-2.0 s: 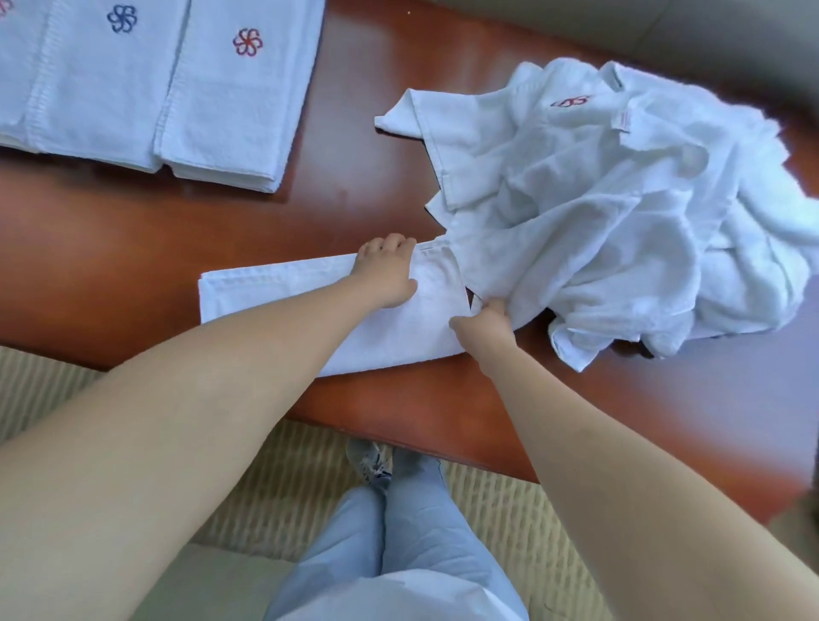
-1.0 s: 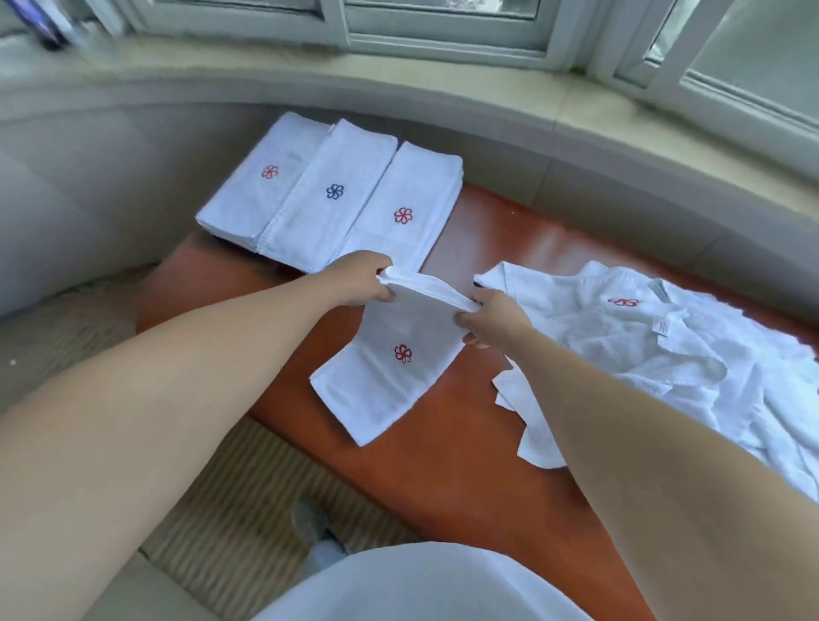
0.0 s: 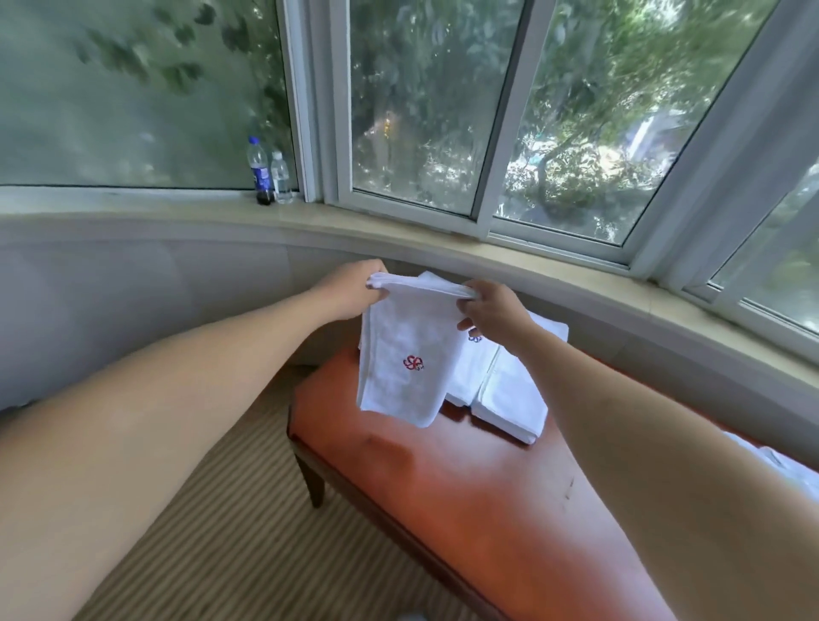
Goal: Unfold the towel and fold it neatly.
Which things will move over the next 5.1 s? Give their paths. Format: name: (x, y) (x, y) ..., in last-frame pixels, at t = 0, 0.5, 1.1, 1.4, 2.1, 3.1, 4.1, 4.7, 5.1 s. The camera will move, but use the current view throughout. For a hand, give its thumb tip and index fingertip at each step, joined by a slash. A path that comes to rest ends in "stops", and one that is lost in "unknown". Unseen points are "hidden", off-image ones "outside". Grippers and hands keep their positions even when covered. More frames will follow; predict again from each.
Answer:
white towel with red flower: (409, 353) (392, 325) (394, 297) (406, 289) (419, 304) (417, 308) (422, 312) stops
left hand: (383, 290)/(378, 294) (370, 256)/(372, 254) (380, 235)/(381, 234) (403, 229)/(405, 227) (425, 254)/(426, 251) (384, 334)/(404, 320) (501, 420)/(514, 401) (703, 550)/(715, 528) (758, 554)/(766, 539)
right hand: (467, 304)/(457, 298) (443, 270)/(435, 269) (434, 255)/(431, 251) (451, 245)/(446, 244) (462, 264)/(462, 265) (409, 343)/(423, 326) (524, 456)/(547, 442) (745, 610)/(772, 599) outside

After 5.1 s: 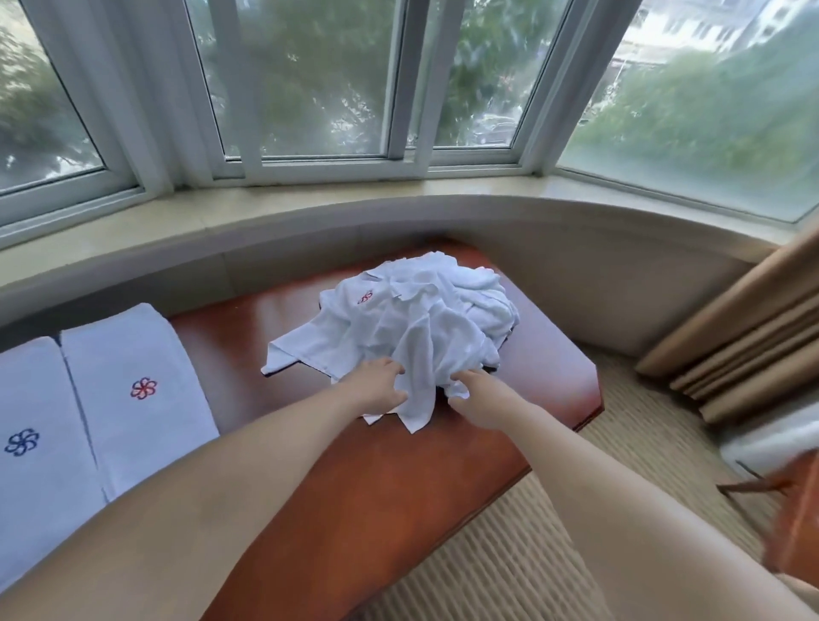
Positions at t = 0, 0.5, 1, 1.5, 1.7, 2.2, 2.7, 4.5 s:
white towel with red flower and tag: (390, 323) (390, 323) (390, 323) (399, 342) (393, 335) (424, 277) (433, 289) (349, 457)
left hand: (404, 392)/(401, 368) (408, 354)/(398, 333) (446, 346)/(435, 340) (422, 318)/(399, 333) (397, 289)/(395, 303) (425, 199)/(427, 219) (451, 188)/(457, 212) (350, 539)/(339, 552)
right hand: (455, 399)/(453, 387) (443, 348)/(435, 333) (448, 306)/(422, 305) (416, 284)/(403, 289) (418, 247)/(405, 248) (482, 183)/(473, 179) (497, 153)/(489, 147) (430, 412)/(424, 418)

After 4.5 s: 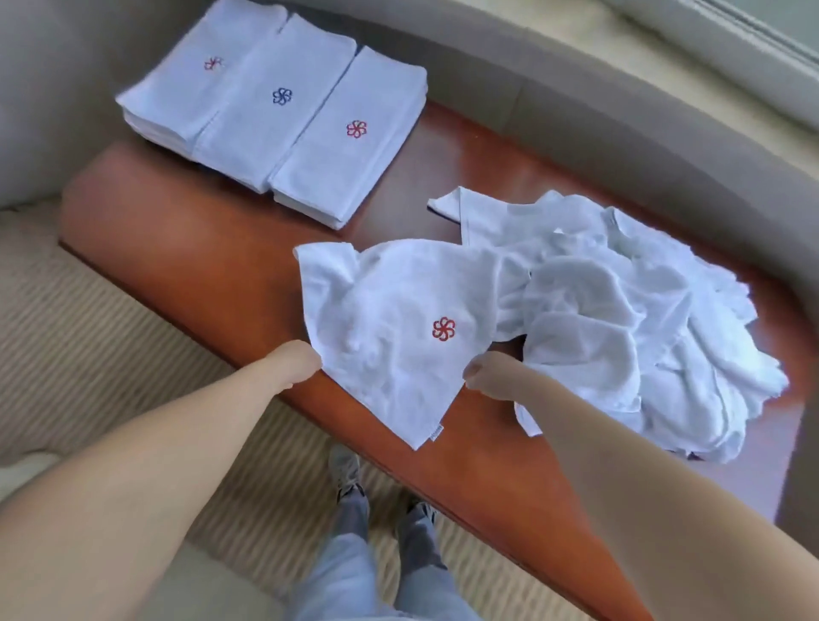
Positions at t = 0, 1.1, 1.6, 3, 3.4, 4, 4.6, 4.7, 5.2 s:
white towel with red flower and tag: (399, 327) (396, 301) (382, 318) (391, 160) (413, 176) (426, 233) (399, 307) (392, 331) (403, 297)
left hand: (315, 358)/(308, 357) (284, 221)/(291, 217) (286, 305)/(290, 309) (162, 27)/(104, 29) outside (248, 140)/(245, 130) (203, 233)/(213, 218) (218, 203)/(222, 190) (313, 289)/(306, 261)
right hand: (473, 379)/(467, 377) (445, 217)/(450, 217) (416, 372)/(416, 374) (645, 103)/(633, 64) (637, 162)/(614, 127) (694, 165)/(672, 194) (576, 342)/(597, 357) (586, 314)/(602, 326) (477, 341)/(484, 336)

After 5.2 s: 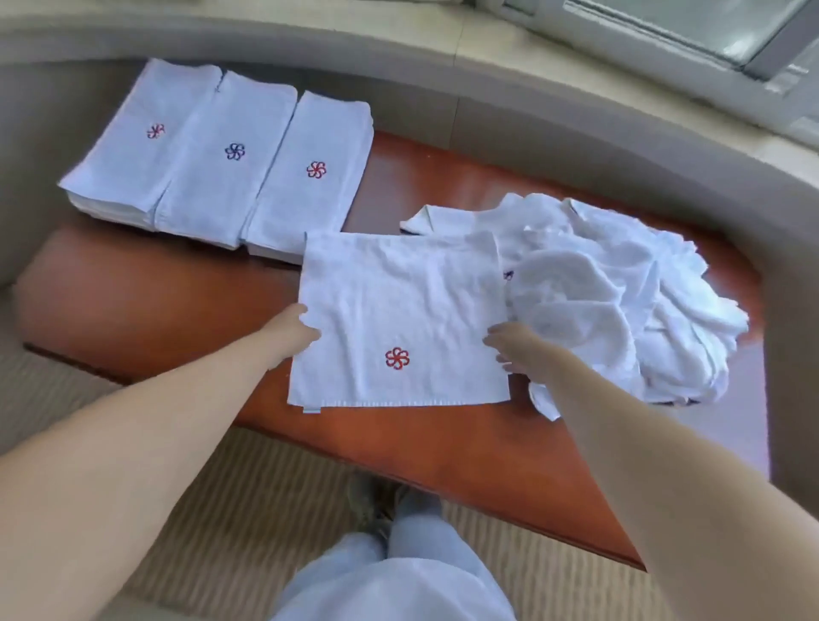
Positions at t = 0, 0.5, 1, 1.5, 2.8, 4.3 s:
white towel with red flower and tag: (402, 320) (401, 315) (408, 277) (407, 303) (407, 274) (402, 342)
left hand: (319, 333)/(303, 307) (311, 395)/(297, 394) (297, 219)/(300, 214) (312, 362)/(301, 362) (290, 294)/(287, 300) (226, 295)/(223, 299)
right hand: (488, 346)/(491, 339) (493, 389)/(497, 390) (536, 235)/(535, 228) (502, 357)/(512, 365) (529, 297)/(533, 304) (571, 314)/(579, 325)

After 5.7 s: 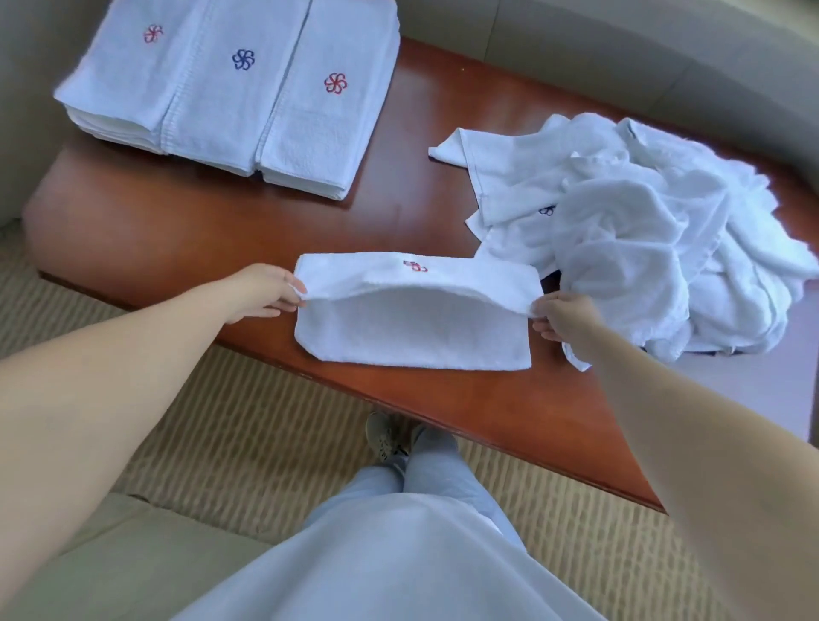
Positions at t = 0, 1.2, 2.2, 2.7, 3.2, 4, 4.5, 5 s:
white towel with red flower and tag: (415, 305) (416, 319) (410, 319) (411, 322) (440, 331) (434, 323) (393, 252) (225, 183)
left hand: (296, 301)/(304, 295) (299, 353)/(299, 338) (272, 354)/(281, 341) (344, 319)/(347, 324) (479, 289)/(474, 283) (504, 285)/(514, 282) (409, 168)/(415, 162) (143, 49)/(158, 59)
right hand: (538, 313)/(533, 312) (417, 357)/(395, 341) (392, 357)/(367, 339) (479, 348)/(471, 326) (539, 346)/(544, 316) (513, 345)/(518, 330) (491, 219)/(487, 216) (300, 86)/(305, 99)

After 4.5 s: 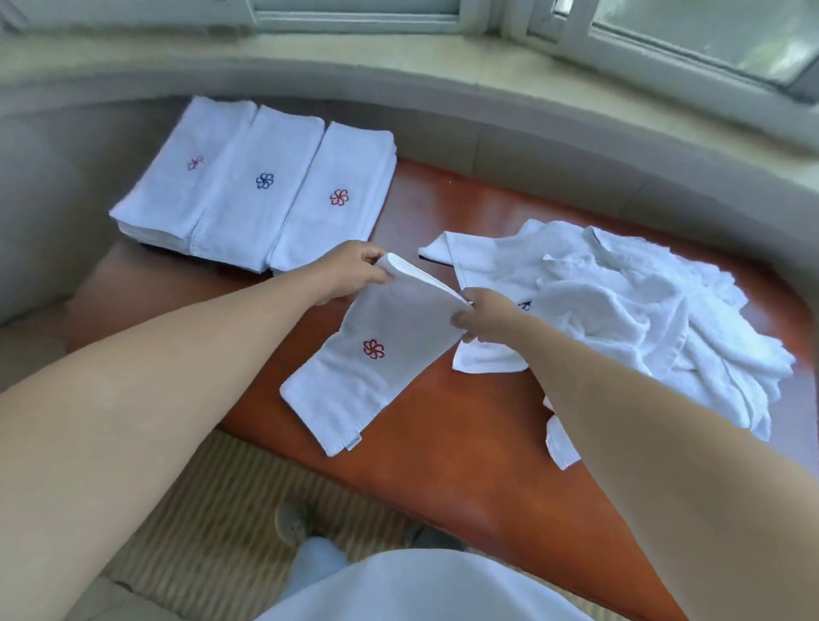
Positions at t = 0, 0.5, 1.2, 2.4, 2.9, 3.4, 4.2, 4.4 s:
white towel with red flower and tag: (372, 352) (226, 303) (123, 229) (186, 135) (247, 172) (264, 185) (253, 178) (252, 177)
left hand: (386, 282)/(392, 275) (173, 209)/(184, 213) (55, 129)/(53, 137) (165, 33)/(175, 41) (246, 94)/(247, 100) (263, 102)/(269, 106) (230, 183)/(245, 161) (223, 212)/(237, 186)
right hand: (461, 323)/(458, 319) (288, 235)/(292, 243) (171, 156)/(172, 159) (235, 53)/(238, 61) (299, 102)/(299, 107) (318, 121)/(319, 123) (256, 188)/(270, 169) (253, 212)/(268, 198)

